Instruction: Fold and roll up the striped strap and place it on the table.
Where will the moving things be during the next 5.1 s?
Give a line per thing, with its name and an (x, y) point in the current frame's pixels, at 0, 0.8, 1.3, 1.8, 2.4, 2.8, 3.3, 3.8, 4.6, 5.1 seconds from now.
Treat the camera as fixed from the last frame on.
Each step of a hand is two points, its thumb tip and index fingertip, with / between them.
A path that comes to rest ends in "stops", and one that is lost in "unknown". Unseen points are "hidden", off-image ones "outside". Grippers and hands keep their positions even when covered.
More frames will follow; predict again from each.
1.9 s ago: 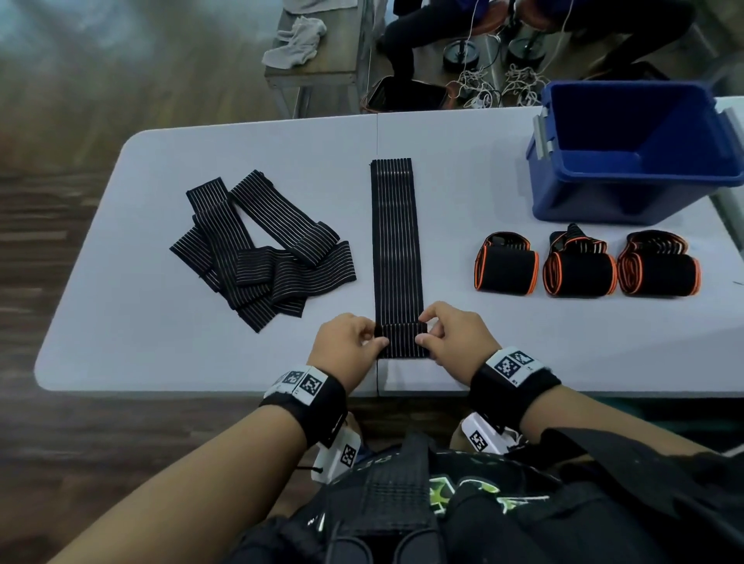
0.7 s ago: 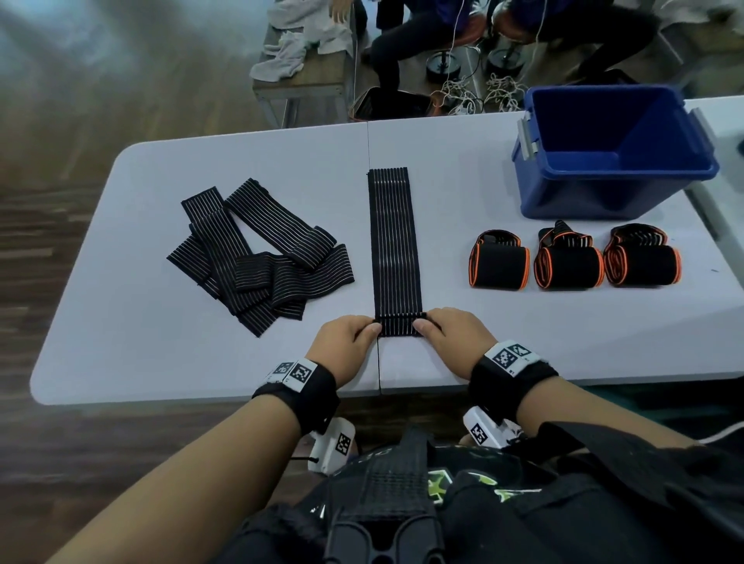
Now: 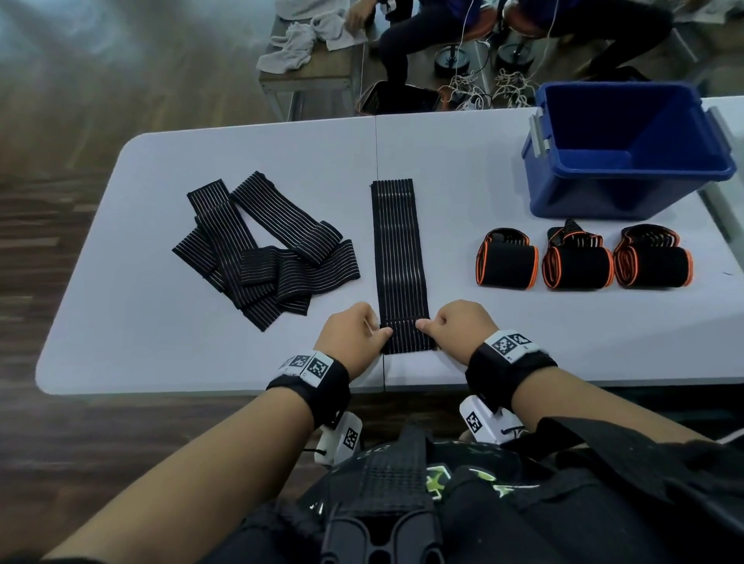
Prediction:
black striped strap: (400, 266) (405, 270) (407, 261) (409, 260) (409, 260) (411, 256) (404, 263) (401, 265) (405, 271) (406, 286)
left hand: (388, 326)/(374, 332) (384, 347)/(389, 320) (392, 320)/(386, 333) (395, 297)/(381, 326) (380, 315)/(397, 300) (391, 319)/(398, 296) (391, 295)/(382, 320) (389, 298)/(381, 287) (389, 295)/(382, 300) (389, 296)/(373, 324)
right hand: (418, 317)/(448, 342) (417, 333)/(423, 323) (433, 320)/(445, 338) (434, 295)/(447, 325) (445, 310)/(434, 300) (436, 323)/(433, 298) (433, 295)/(450, 317) (430, 298)/(436, 286) (427, 294)/(435, 307) (426, 296)/(442, 308)

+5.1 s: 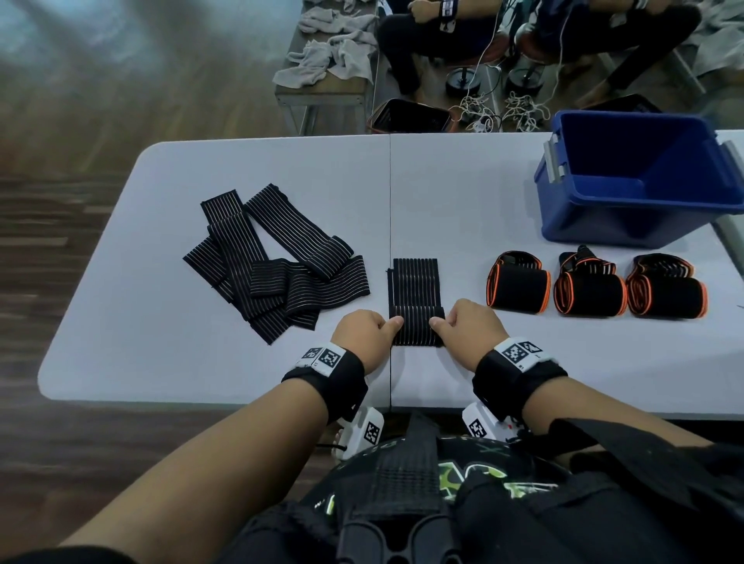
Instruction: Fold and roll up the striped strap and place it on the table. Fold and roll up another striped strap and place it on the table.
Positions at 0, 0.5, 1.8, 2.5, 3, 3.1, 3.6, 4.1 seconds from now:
black striped strap: (416, 306) (415, 304) (420, 321) (573, 370) (676, 357) (676, 356) (685, 356) (685, 356)
left hand: (398, 315)/(381, 342) (389, 339)/(393, 302) (402, 317)/(396, 314) (519, 299)/(534, 274) (513, 294)/(525, 267) (513, 294)/(523, 267) (434, 266)/(427, 257) (303, 314)/(290, 290)
right hand: (435, 316)/(452, 328) (434, 345)/(436, 305) (428, 317)/(440, 310) (582, 379)/(609, 379) (706, 369)/(724, 351) (708, 367)/(725, 350) (592, 309)/(587, 301) (408, 304)/(403, 305)

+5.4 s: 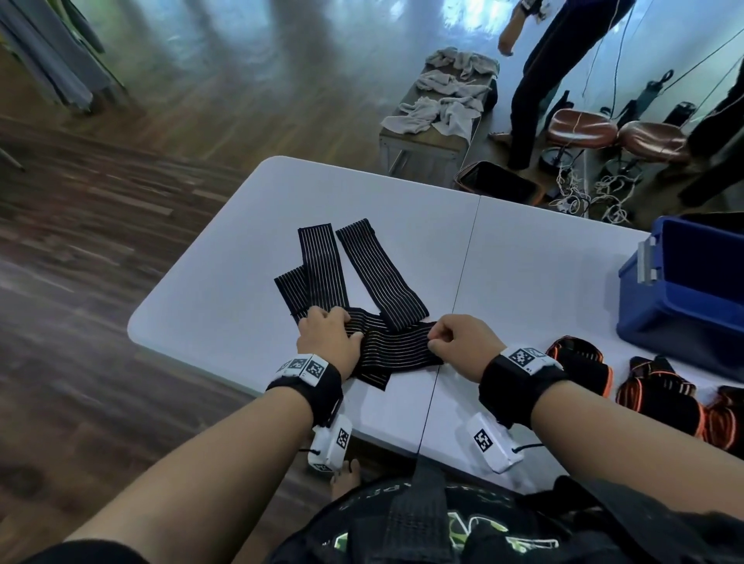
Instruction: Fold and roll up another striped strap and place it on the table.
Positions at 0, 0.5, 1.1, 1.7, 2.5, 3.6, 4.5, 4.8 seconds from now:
black striped strap: (393, 347) (415, 352) (453, 359) (459, 369) (465, 357) (460, 325) (502, 222) (514, 214)
black striped strap: (380, 274) (380, 274) (389, 265) (387, 266) (389, 265) (419, 287) (495, 219) (513, 213)
left hand: (361, 328)/(349, 319) (393, 322)/(399, 315) (436, 309)/(427, 295) (408, 288)/(414, 287) (423, 282)/(425, 274) (431, 246)/(457, 223) (485, 120)/(502, 74) (510, 96)/(520, 76)
right hand: (433, 342)/(431, 342) (416, 333)/(415, 327) (472, 342)/(467, 338) (472, 349)/(466, 345) (479, 327)/(472, 325) (484, 260)/(478, 247) (548, 150)/(585, 67) (578, 124)/(621, 33)

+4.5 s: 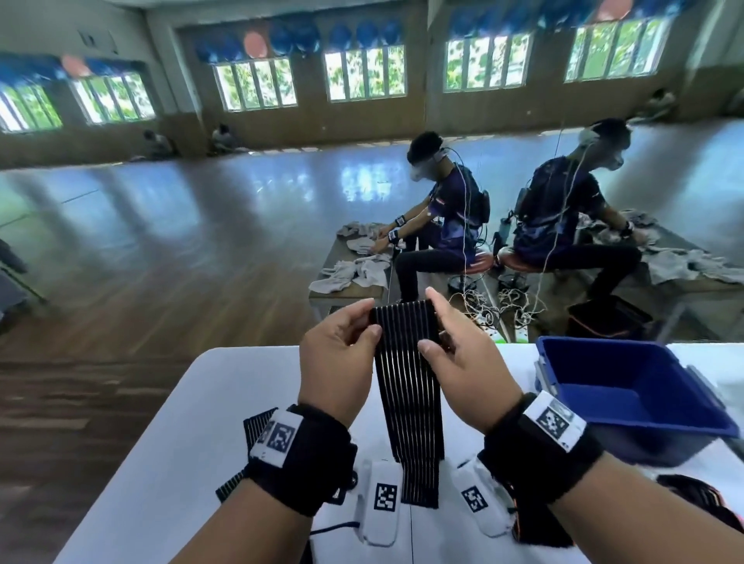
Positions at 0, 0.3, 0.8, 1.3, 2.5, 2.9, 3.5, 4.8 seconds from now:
black striped strap: (412, 401) (417, 397) (433, 360) (420, 313) (432, 494) (431, 485) (430, 481) (434, 506)
black striped strap: (408, 395) (418, 391) (431, 357) (419, 312) (430, 497) (428, 490) (428, 485) (432, 510)
left hand: (374, 328)/(376, 300) (385, 314)/(386, 305) (392, 277)/(384, 235) (396, 234)/(399, 228) outside (399, 426)/(392, 438) (405, 427)/(406, 425) outside
right hand: (424, 342)/(427, 287) (435, 326)/(437, 273) (447, 283)/(445, 258) (447, 246)/(439, 242) outside (465, 446)/(464, 448) (446, 446)/(443, 434) outside

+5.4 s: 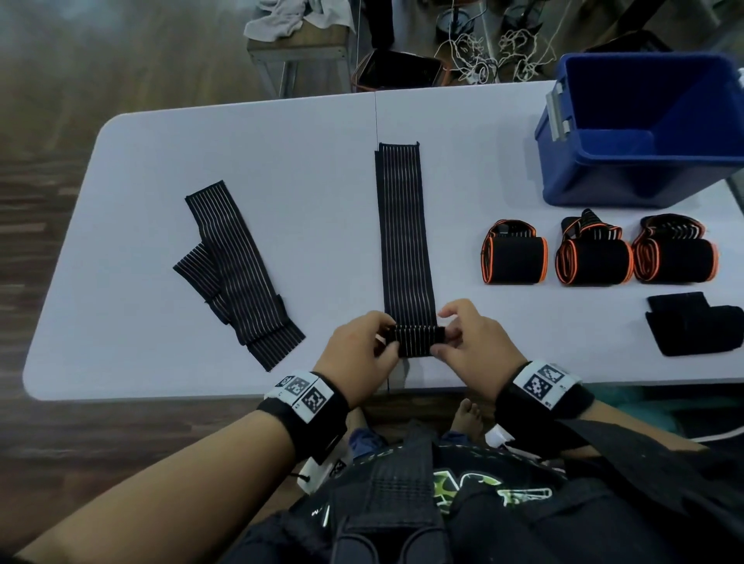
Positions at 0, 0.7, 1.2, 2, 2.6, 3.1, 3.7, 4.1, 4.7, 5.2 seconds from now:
black striped strap: (405, 250) (404, 253) (405, 252) (403, 251) (401, 247) (407, 253) (410, 254) (410, 252) (403, 271) (399, 272)
black striped strap: (402, 254) (402, 257) (402, 256) (401, 253) (399, 249) (404, 255) (407, 257) (407, 255) (402, 273) (398, 273)
left hand: (396, 340)/(396, 323) (394, 338)/(394, 322) (395, 354)/(399, 322) (388, 308)/(387, 313) (379, 317)/(382, 292) (387, 298)/(381, 312) (380, 303)/(384, 286) (386, 311)/(385, 284) (386, 288)/(379, 316) (387, 315)/(389, 286)
right hand: (434, 347)/(438, 319) (429, 341)/(429, 313) (438, 348)/(428, 321) (432, 306)/(434, 296) (426, 316)/(425, 289) (431, 288)/(439, 316) (426, 301)/(428, 281) (428, 313)/(427, 278) (430, 281)/(446, 311) (432, 318)/(425, 278)

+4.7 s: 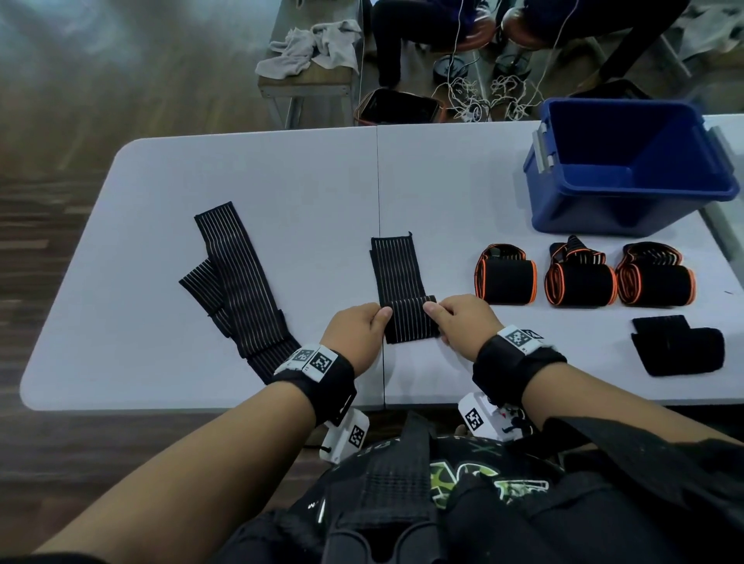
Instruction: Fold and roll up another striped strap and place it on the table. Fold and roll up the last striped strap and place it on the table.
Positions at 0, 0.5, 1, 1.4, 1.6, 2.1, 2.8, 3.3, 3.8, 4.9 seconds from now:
black striped strap: (401, 290) (398, 291) (392, 282) (393, 283) (390, 285) (402, 293) (564, 366) (593, 352) (588, 346) (588, 346)
black striped strap: (400, 292) (396, 292) (391, 283) (392, 284) (389, 286) (401, 294) (564, 366) (593, 352) (588, 346) (588, 346)
left hand: (385, 305)/(377, 332) (385, 332)/(387, 304) (387, 323)/(379, 285) (372, 277)/(365, 280) (371, 278)/(364, 280) (384, 295)/(379, 296) (498, 299)/(508, 266) (492, 294)/(500, 266) (461, 297)/(457, 284) (268, 341)/(268, 339)
right hand: (427, 299)/(442, 330) (428, 335)/(422, 297) (418, 301)/(418, 294) (411, 275)/(416, 289) (407, 279)/(418, 278) (410, 299)/(422, 288) (575, 377)/(593, 379) (619, 364)/(638, 361) (634, 344)/(642, 337) (343, 338)/(348, 333)

